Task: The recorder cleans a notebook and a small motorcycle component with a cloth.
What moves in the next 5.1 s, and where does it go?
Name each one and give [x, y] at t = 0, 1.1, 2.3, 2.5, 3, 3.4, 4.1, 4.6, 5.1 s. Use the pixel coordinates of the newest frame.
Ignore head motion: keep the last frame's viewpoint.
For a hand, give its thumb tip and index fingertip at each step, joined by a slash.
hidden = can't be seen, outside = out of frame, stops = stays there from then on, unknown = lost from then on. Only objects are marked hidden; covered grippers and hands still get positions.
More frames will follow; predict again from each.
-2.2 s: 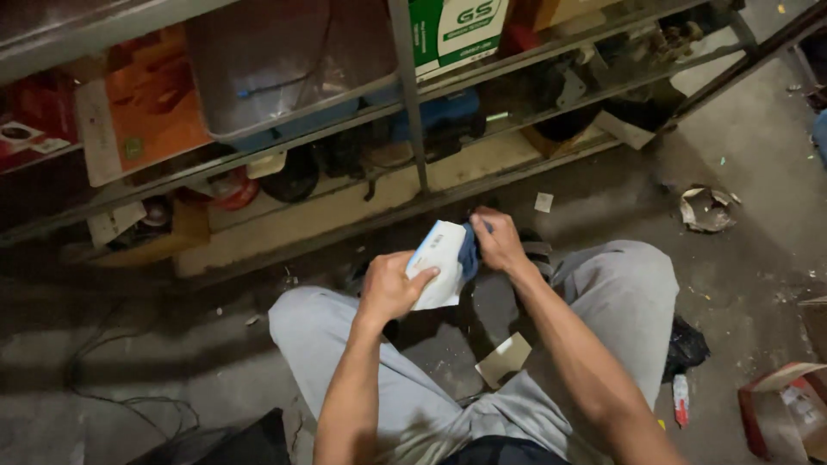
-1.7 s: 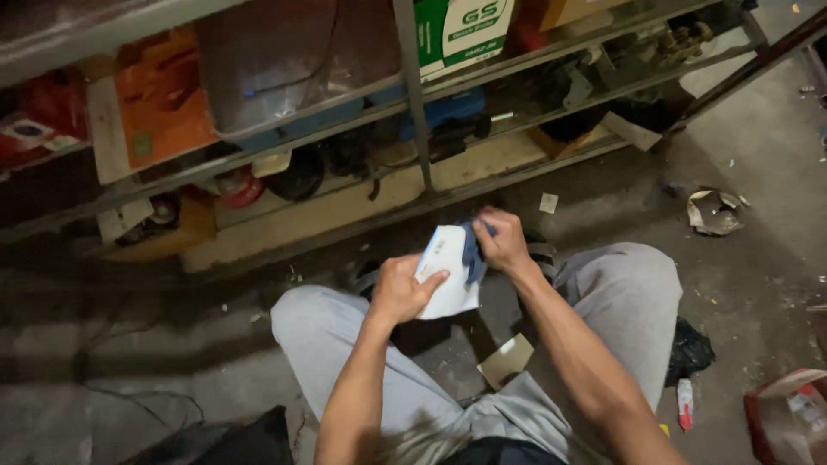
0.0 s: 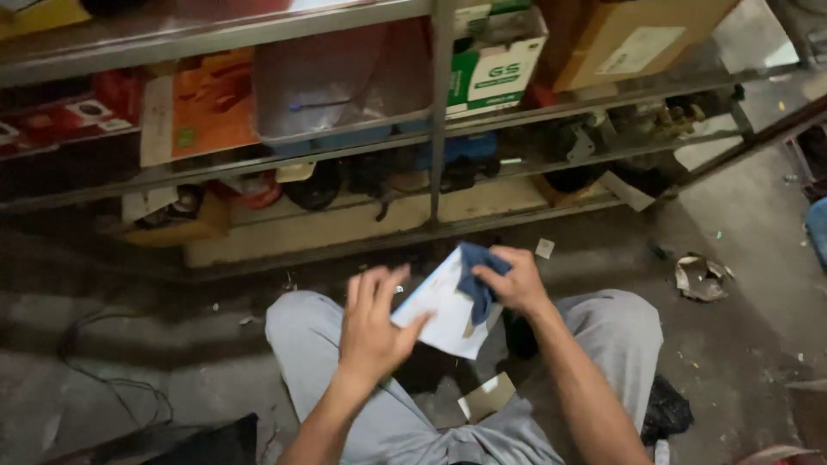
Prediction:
Paperline notebook with blue cover and white back: [446, 305] [455, 286] [455, 290] [452, 283] [435, 259] [445, 266] [447, 224] [432, 216] [442, 223]
dark blue cloth: [479, 278] [491, 265] [488, 272] [500, 265] [487, 279] [508, 264] [521, 258] [497, 257] [509, 247]
left hand: [433, 317]/[416, 278] outside [447, 297]/[442, 288] [434, 293]/[429, 285] [401, 262]/[398, 258] [411, 270]/[406, 264] [411, 250]/[405, 243] [402, 244]/[398, 237] [412, 251]/[406, 242]
right hand: [472, 272]/[481, 265] [486, 257]/[496, 254] [488, 241]/[497, 252] [506, 230]/[508, 251] [497, 247]/[481, 251] [516, 242]/[503, 241] [525, 221]/[496, 212] [527, 224]/[493, 206] [515, 223]/[492, 215]

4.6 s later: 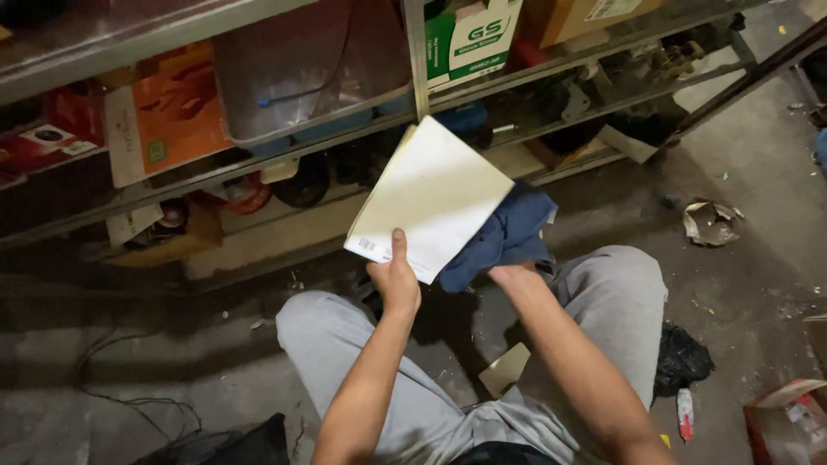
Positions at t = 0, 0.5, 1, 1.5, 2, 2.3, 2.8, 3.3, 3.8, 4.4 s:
Paperline notebook with blue cover and white back: [429, 200] [440, 207] [437, 209] [454, 219] [445, 211] [455, 225] [451, 221] [463, 238] [461, 259] [463, 270]
dark blue cloth: [501, 235] [512, 223] [499, 242] [515, 237] [452, 299] [512, 240] [468, 274] [544, 238] [526, 254] [543, 248]
left hand: [402, 233]/[397, 226] [413, 240]/[405, 230] [407, 241]/[403, 228] [423, 242]/[427, 231] [414, 241]/[419, 234] [427, 245]/[425, 235] [430, 247]/[428, 241] [430, 254]/[427, 252] [429, 265]/[425, 261] [431, 273]/[430, 266]
right hand: [529, 197]/[491, 182] [516, 197]/[491, 191] [492, 218]/[484, 207] [510, 222]/[495, 210] [454, 282]/[451, 278] [534, 208]/[503, 210] [497, 241]/[468, 242] [554, 205]/[535, 201] [523, 218]/[510, 225] [557, 201]/[516, 214]

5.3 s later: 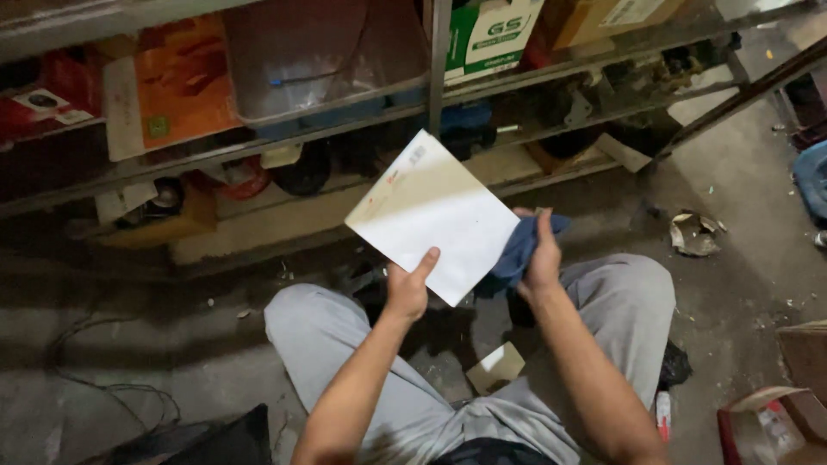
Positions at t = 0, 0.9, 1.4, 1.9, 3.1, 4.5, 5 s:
Paperline notebook with blue cover and white back: [433, 217] [447, 237] [447, 247] [471, 267] [481, 282] [463, 279] [460, 269]
dark blue cloth: [519, 252] [518, 255] [504, 266] [532, 229] [471, 227] [479, 232] [454, 240]
left hand: [435, 251]/[424, 231] [439, 265]/[431, 246] [428, 257]/[419, 232] [447, 278]/[444, 243] [462, 282]/[462, 261] [467, 281]/[473, 251] [457, 266]/[469, 255]
right hand: [547, 213]/[521, 214] [540, 210]/[508, 212] [518, 220]/[493, 221] [567, 196]/[537, 196] [472, 249]/[467, 235] [480, 237]/[495, 195] [445, 251]/[445, 219]

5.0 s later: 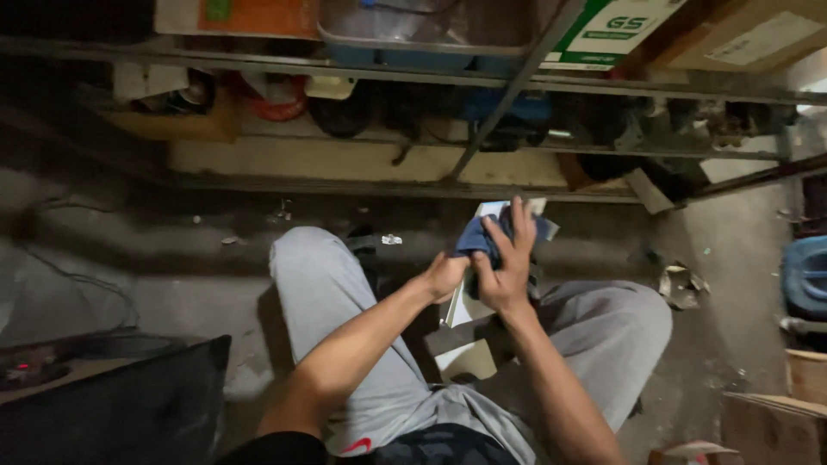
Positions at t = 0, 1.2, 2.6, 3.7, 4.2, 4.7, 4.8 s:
Paperline notebook with blue cover and white back: [478, 265] [486, 224] [479, 194] [478, 231] [481, 242] [490, 285] [488, 276]
dark blue cloth: [498, 235] [472, 237] [501, 224] [493, 222] [495, 226] [517, 219] [517, 218]
left hand: [478, 262]/[490, 254] [434, 201]/[484, 211] [422, 196]/[477, 193] [438, 219]/[477, 208] [452, 235]/[478, 222] [473, 277]/[502, 271] [467, 272]/[497, 263]
right hand: [484, 243]/[496, 212] [450, 254]/[449, 226] [486, 220]/[510, 197] [456, 238]/[459, 207] [472, 235]/[477, 198] [524, 202]/[533, 187] [525, 199]/[534, 187]

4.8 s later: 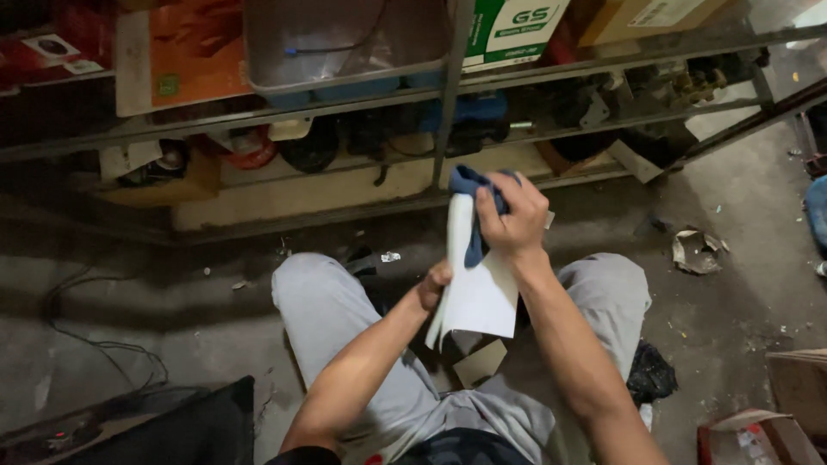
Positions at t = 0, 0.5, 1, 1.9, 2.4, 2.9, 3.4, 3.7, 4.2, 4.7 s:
Paperline notebook with blue cover and white back: [478, 267] [449, 236] [449, 219] [445, 264] [431, 273] [388, 231] [370, 230] [361, 247] [277, 245] [168, 162]
dark blue cloth: [478, 207] [482, 208] [501, 223] [473, 212] [463, 219] [410, 279] [457, 256] [452, 276] [395, 234] [291, 219]
left hand: [454, 268]/[486, 253] [418, 239]/[436, 214] [395, 205]/[384, 184] [460, 259]/[475, 250] [443, 241]/[465, 240] [418, 217]/[444, 205] [354, 195]/[397, 165] [291, 222]/[339, 192] [246, 260]/[222, 240] [149, 199]/[114, 198]
right hand: [480, 187]/[487, 174] [466, 211]/[490, 182] [472, 231]/[498, 201] [469, 217]/[482, 192] [461, 221]/[475, 205] [413, 315]/[392, 292] [468, 241]/[453, 241] [441, 273]/[435, 264] [385, 234]/[385, 227] [272, 210]/[276, 201]

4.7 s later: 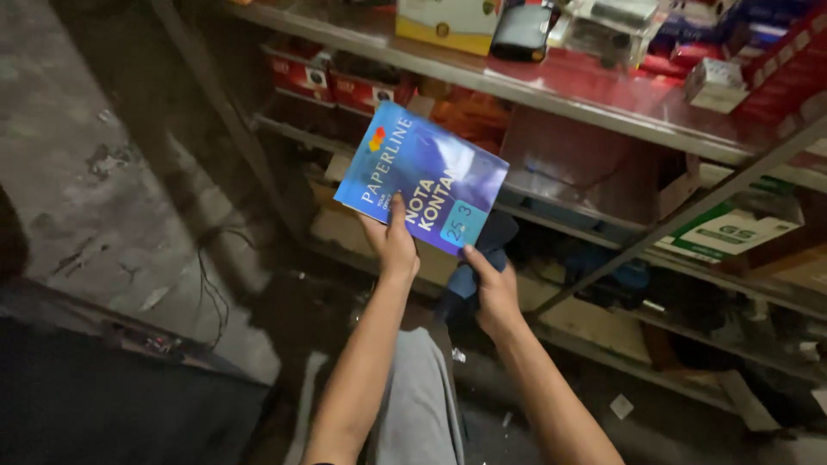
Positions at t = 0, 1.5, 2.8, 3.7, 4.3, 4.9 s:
Paperline notebook with blue cover and white back: [421, 180] [450, 145] [468, 135] [472, 164] hidden hidden
dark blue cloth: [476, 262] [473, 244] [569, 380] [603, 399] outside outside
left hand: [397, 195]/[370, 182] [434, 149]/[439, 159] [442, 117]/[431, 102] [480, 173]/[470, 155] [519, 185]/[514, 158] [518, 284]/[504, 265]
right hand: [470, 249]/[469, 244] [471, 223]/[477, 220] [560, 363]/[561, 360] [602, 385]/[603, 380] outside outside

